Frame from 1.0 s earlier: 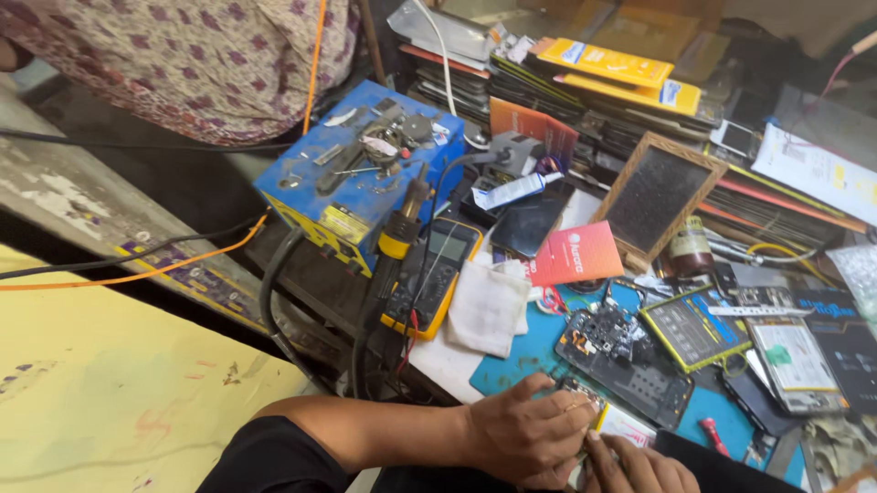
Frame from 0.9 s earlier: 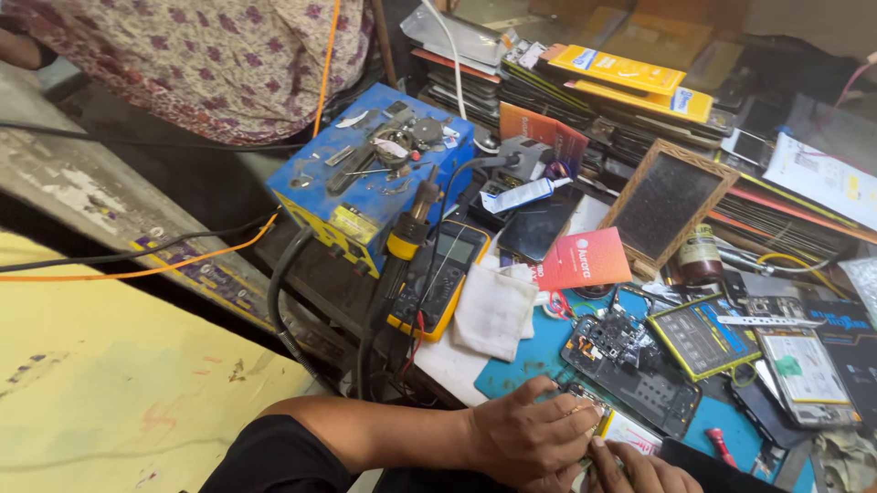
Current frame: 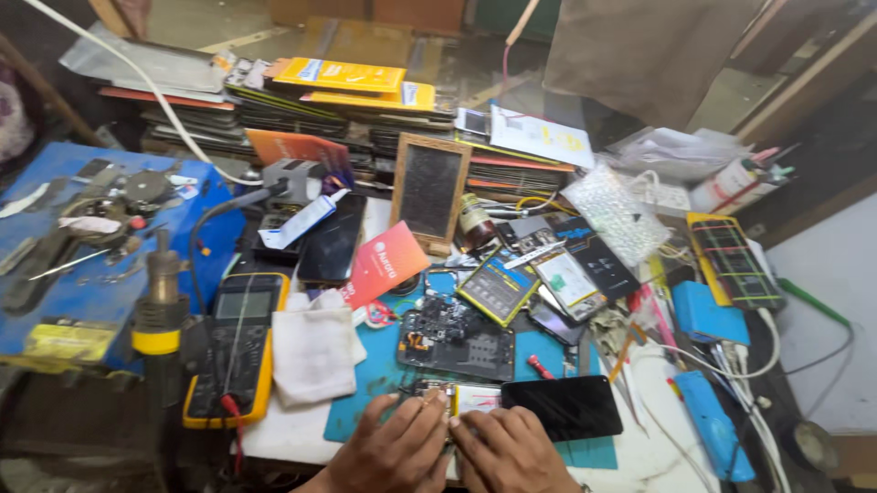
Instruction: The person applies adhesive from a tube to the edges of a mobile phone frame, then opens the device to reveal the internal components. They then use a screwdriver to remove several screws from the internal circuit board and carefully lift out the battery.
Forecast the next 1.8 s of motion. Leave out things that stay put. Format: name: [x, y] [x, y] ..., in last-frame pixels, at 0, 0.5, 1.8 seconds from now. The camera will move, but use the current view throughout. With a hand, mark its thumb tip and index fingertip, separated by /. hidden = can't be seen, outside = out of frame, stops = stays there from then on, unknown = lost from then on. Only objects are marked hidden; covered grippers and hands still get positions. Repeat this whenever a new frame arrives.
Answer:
left hand: [444, 454]/[439, 413] [441, 466]/[441, 423] [431, 462]/[429, 428]
right hand: [464, 447]/[448, 413] [462, 462]/[457, 424] [452, 464]/[443, 432]

